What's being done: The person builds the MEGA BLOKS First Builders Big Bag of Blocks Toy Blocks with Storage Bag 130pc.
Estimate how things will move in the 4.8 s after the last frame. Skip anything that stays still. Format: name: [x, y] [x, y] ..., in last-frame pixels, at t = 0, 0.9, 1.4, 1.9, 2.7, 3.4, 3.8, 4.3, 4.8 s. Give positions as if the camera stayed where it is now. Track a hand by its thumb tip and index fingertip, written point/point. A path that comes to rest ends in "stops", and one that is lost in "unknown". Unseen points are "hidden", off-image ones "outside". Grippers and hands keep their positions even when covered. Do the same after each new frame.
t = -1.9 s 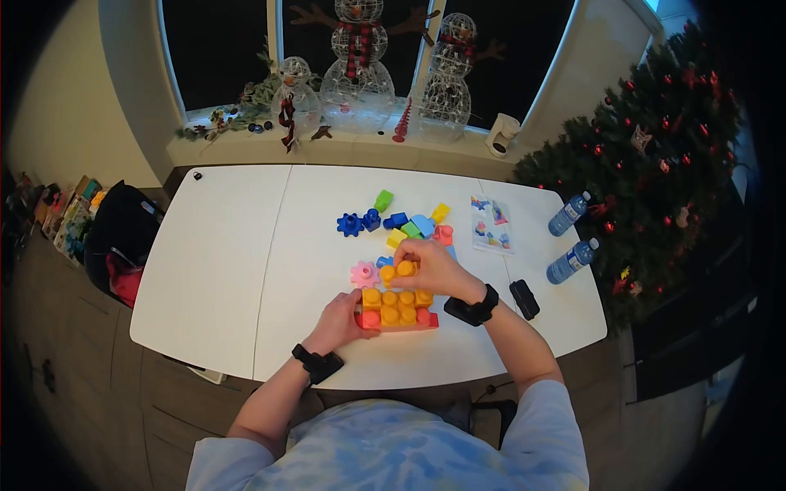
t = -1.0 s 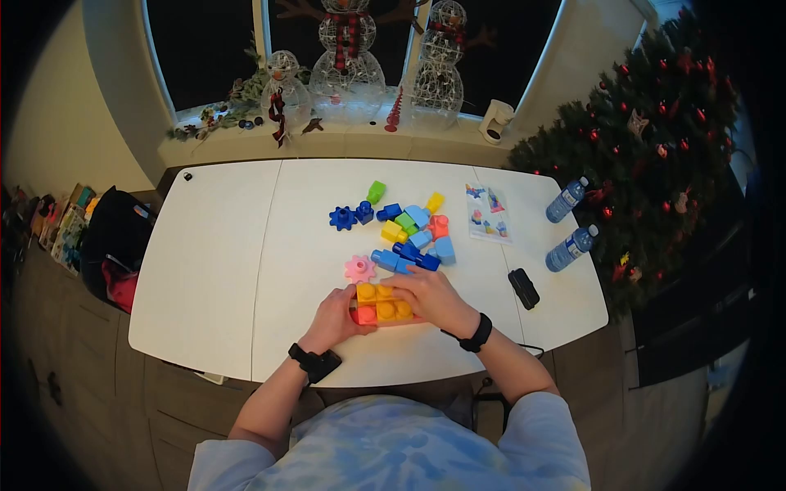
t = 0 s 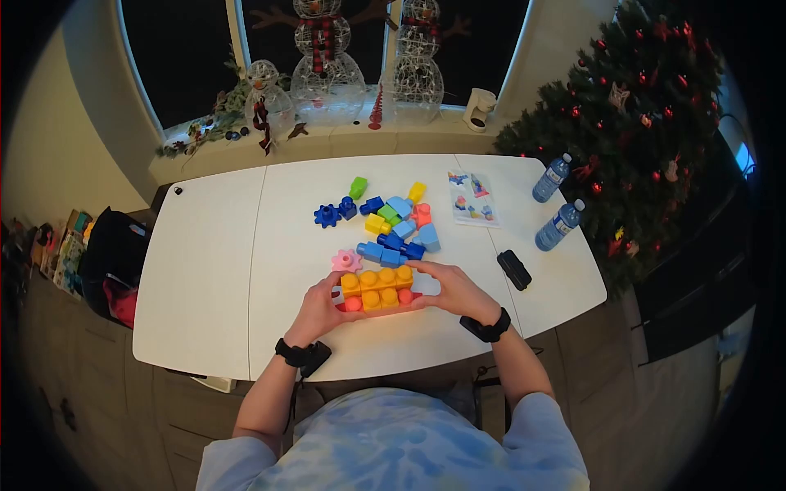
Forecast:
block structure with red base: [378, 298] [385, 298] [385, 298] [385, 298] [385, 298] [385, 299] [382, 301] [379, 303] [339, 305]
orange two-stud block: [359, 282] [369, 282] [369, 282] [369, 282] [369, 282] hidden hidden hidden [315, 300]
yellow single block: [377, 225] [377, 227] [345, 226] [357, 274] [356, 276] [356, 275] [352, 276] [347, 279] [299, 284]
dark blue single block: [413, 252] [413, 252] [413, 252] [413, 252] [407, 248] [378, 266] [376, 272] [367, 276] [320, 282]
left hand: [366, 312]/[348, 266] [371, 233]/[380, 216] [346, 239]/[343, 217] [361, 287]/[356, 258] [362, 288]/[356, 262] [362, 289]/[355, 266] unknown
right hand: [412, 303]/[408, 262] [439, 308]/[436, 267] [446, 305]/[443, 270] [428, 292]/[425, 257] [412, 250]/[408, 240] [383, 275]/[380, 250] [380, 281]/[377, 258] [372, 283]/[365, 261] [351, 272]/[335, 268]

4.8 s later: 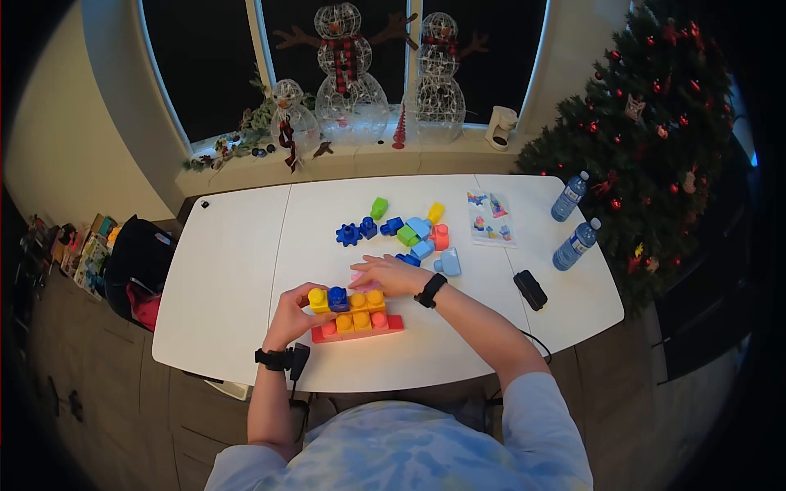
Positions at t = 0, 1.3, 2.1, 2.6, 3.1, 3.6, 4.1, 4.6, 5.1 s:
block structure with red base: [355, 320] [377, 293] stops
orange two-stud block: [332, 314] hidden hidden hidden [361, 284] stops
yellow single block: [318, 300] [349, 268] [349, 268] [349, 269] stops
yellow single block: [435, 212] [435, 212] [435, 212] [435, 212] [435, 212] [434, 218] [403, 254] [402, 262] [407, 265]
dark blue single block: [338, 298] [366, 266] stops
dark blue single block: [408, 259] [425, 259] [383, 262] [384, 264] [387, 266] stops
pink gear block: [359, 275] [430, 287] stops
left hand: [335, 315]/[329, 290] [363, 281]/[357, 259] [364, 279]/[356, 261] [364, 280]/[357, 259] [358, 316]/[349, 272] stops
right hand: [369, 290]/[354, 285] [432, 255]/[426, 249] [385, 272]/[380, 248] [388, 274]/[383, 248] [444, 207]/[435, 201] [433, 207]/[433, 208] [404, 261]/[401, 243] [400, 271]/[398, 248] [405, 211]/[384, 196]

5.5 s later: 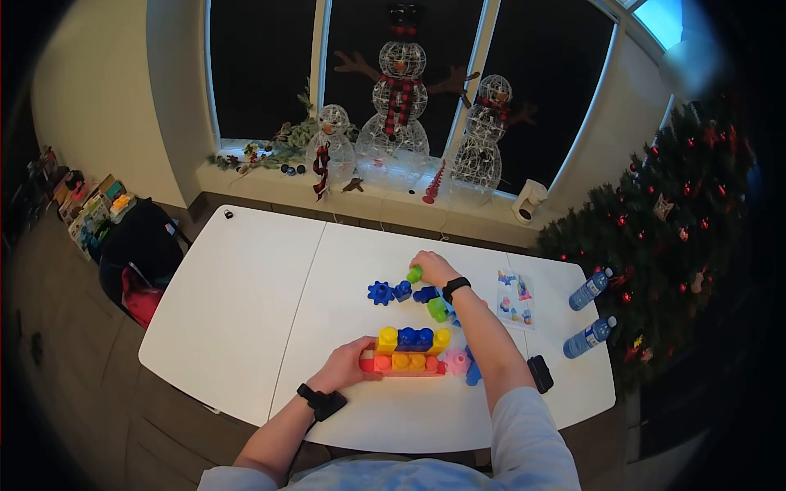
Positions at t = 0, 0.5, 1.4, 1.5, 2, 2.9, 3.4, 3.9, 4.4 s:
yellow single block: [441, 339] [440, 340] [440, 341] [440, 341] [444, 342] [442, 356] [448, 348] stops
dark blue single block: [402, 291] [402, 291] [402, 291] [402, 291] [403, 291] [412, 332] stops
dark blue single block: [425, 295] [425, 295] [425, 295] [425, 295] [425, 295] [425, 295] [425, 295] [425, 294] [446, 299]
green single block: [415, 274] [402, 299] [393, 330] stops
left hand: [382, 374]/[377, 339] [382, 374]/[378, 339] [381, 374]/[381, 341] [382, 375]/[381, 341] [385, 351]/[381, 323] [386, 343]/[385, 318] [393, 347]/[388, 318] [402, 345]/[396, 319] [405, 345]/[399, 322]
right hand: [423, 269]/[410, 266] [403, 310]/[401, 282] [396, 339]/[393, 314] [413, 322]/[406, 295] [410, 292]/[398, 276] [414, 335]/[411, 312] [431, 310]/[426, 288] [425, 299]/[421, 280] [444, 304]/[449, 287]

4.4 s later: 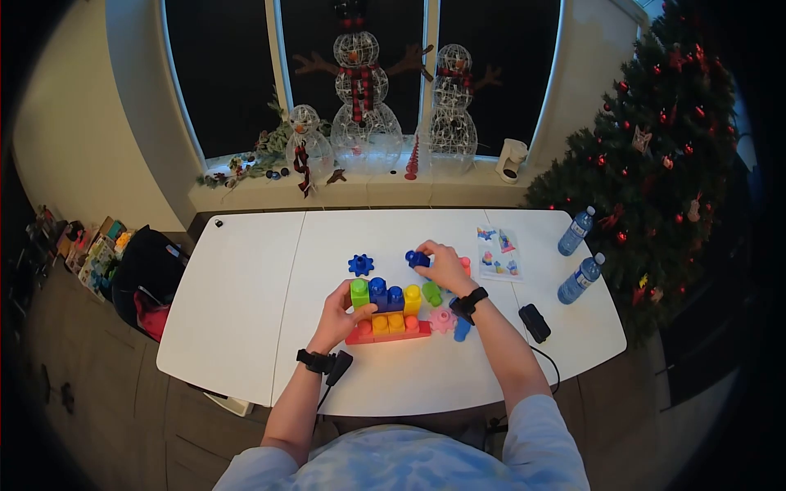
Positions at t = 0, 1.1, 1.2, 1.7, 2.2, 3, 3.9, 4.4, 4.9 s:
dark blue single block: [418, 259] [395, 287] stops
green single block: [432, 293] hidden hidden [432, 291] [432, 270] [414, 286] stops
medium blue single block: hidden hidden hidden hidden hidden hidden [466, 314] [458, 279] [375, 280]
right hand: [418, 265]/[420, 248] [396, 299]/[396, 278] [396, 299]/[396, 278] [428, 295]/[433, 279] [432, 274]/[426, 254] [418, 292]/[410, 269] [456, 279]/[459, 269] [455, 280]/[456, 262] [378, 280]/[373, 261]

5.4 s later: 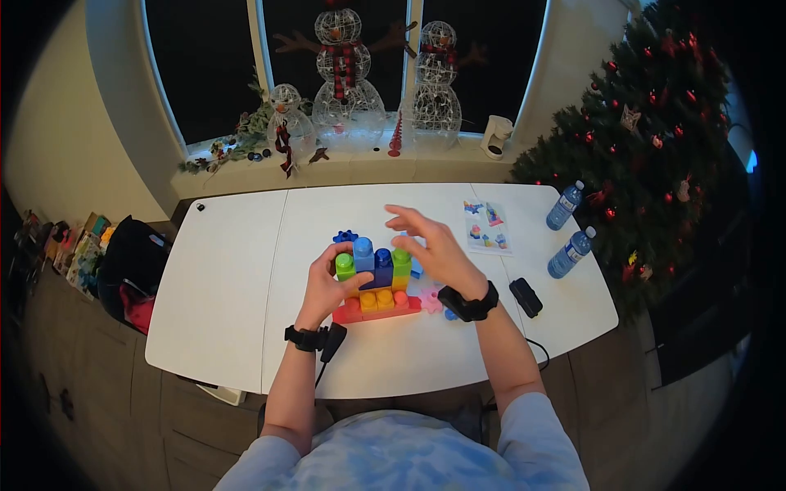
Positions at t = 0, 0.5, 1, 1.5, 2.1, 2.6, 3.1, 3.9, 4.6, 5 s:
block structure with red base: [376, 295] [375, 293] [377, 294] [376, 292] [377, 295] [378, 296] [361, 285] [356, 259] stops
yellow single block: hidden [349, 290] [350, 290] [350, 289] hidden hidden hidden hidden [333, 251] [333, 251]
yellow single block: [400, 281] [400, 281] [400, 281] [400, 280] [399, 282] [398, 284] [384, 273] [378, 245] stops
dark blue single block: [384, 282] [382, 282] [383, 281] [383, 281] hidden hidden [367, 274] [363, 246] stops
dark blue single block: [366, 276] [366, 276] [367, 277] [367, 275] hidden hidden [348, 269] [344, 237] stops
dark blue single block: [383, 261] [383, 261] [383, 270] [383, 272] hidden hidden [366, 264] [361, 236] stops
green single block: [345, 266] [343, 264] [344, 264] [344, 264] [345, 273] [343, 275] [327, 262] [326, 231] stops
green single block: [402, 260] [402, 259] [402, 260] [402, 258] [404, 263] [402, 263] [383, 251] [378, 225] stops
medium blue single block: [364, 253] [362, 251] [363, 252] [362, 252] [366, 265] [362, 264] [342, 247] [342, 217] stops
medium blue single block: [451, 314] [456, 311] [385, 239] [384, 248] [386, 258] [382, 258] [363, 242] [360, 214] stops
dark blue gear block: [345, 237] [345, 237] [345, 237] [345, 237] [344, 231] [395, 227] [426, 261] [422, 270] stops
light blue wide sloped block: [410, 243] [410, 243] [410, 243] [410, 243] [410, 243] [410, 243] [410, 243] [410, 227] [411, 210] [384, 185]
left hand: [369, 272]/[357, 245] [367, 270]/[357, 250] [369, 269]/[359, 251] [369, 270]/[359, 251] [378, 278]/[359, 255] [375, 281]/[357, 259] [359, 268]/[343, 250] [353, 241]/[341, 223] [357, 226]/[347, 209] [357, 227]/[348, 210]
right hand: [393, 241]/[389, 217] [459, 320]/[454, 303] [386, 251]/[386, 225] [383, 261]/[384, 236] [358, 239]/[340, 223] [408, 247]/[391, 240] [440, 280]/[424, 272] [445, 296]/[442, 280] [420, 206]/[406, 194] [385, 180]/[383, 171]

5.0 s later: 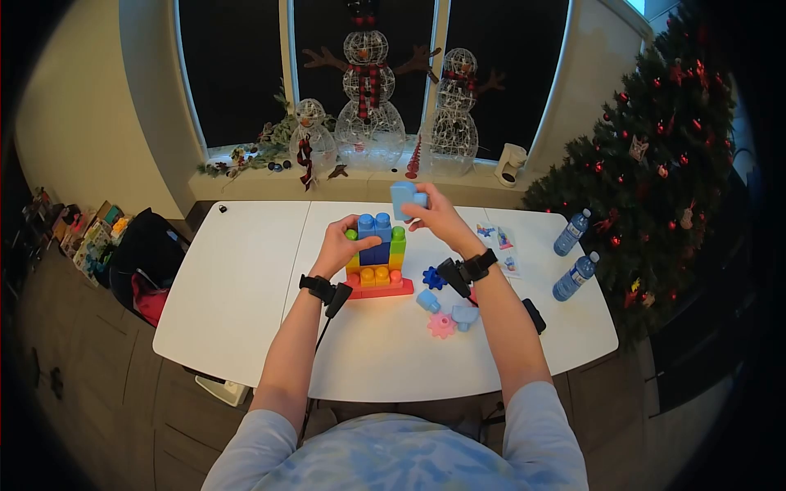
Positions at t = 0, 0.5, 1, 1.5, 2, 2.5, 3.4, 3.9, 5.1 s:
dark blue gear block: [435, 277] [435, 277] [435, 277] [435, 277] [435, 277] [435, 277] [435, 277] [444, 278] [421, 292]
light blue wide sloped block: [407, 201] [374, 213] stops
light blue single block: [429, 301] [429, 301] [429, 301] [427, 300] [426, 230] [376, 193] stops
light blue rounded block: [464, 315] [464, 315] [464, 315] [464, 315] [464, 315] [464, 315] [464, 315] [464, 321] [438, 291]
left hand: [378, 238]/[370, 222] [379, 238]/[371, 225] [378, 239]/[371, 224] [380, 241]/[371, 220] [381, 233]/[374, 217] [382, 234]/[375, 216] [382, 238]/[373, 215] [428, 284]/[428, 268] [411, 294]/[415, 279]
right hand: [408, 196]/[406, 189] [377, 220]/[368, 197] [376, 222]/[367, 195] [428, 295]/[434, 279] [428, 237]/[432, 223] [376, 203]/[374, 180] [397, 214]/[397, 177] [467, 316]/[449, 309] [440, 276]/[432, 276]

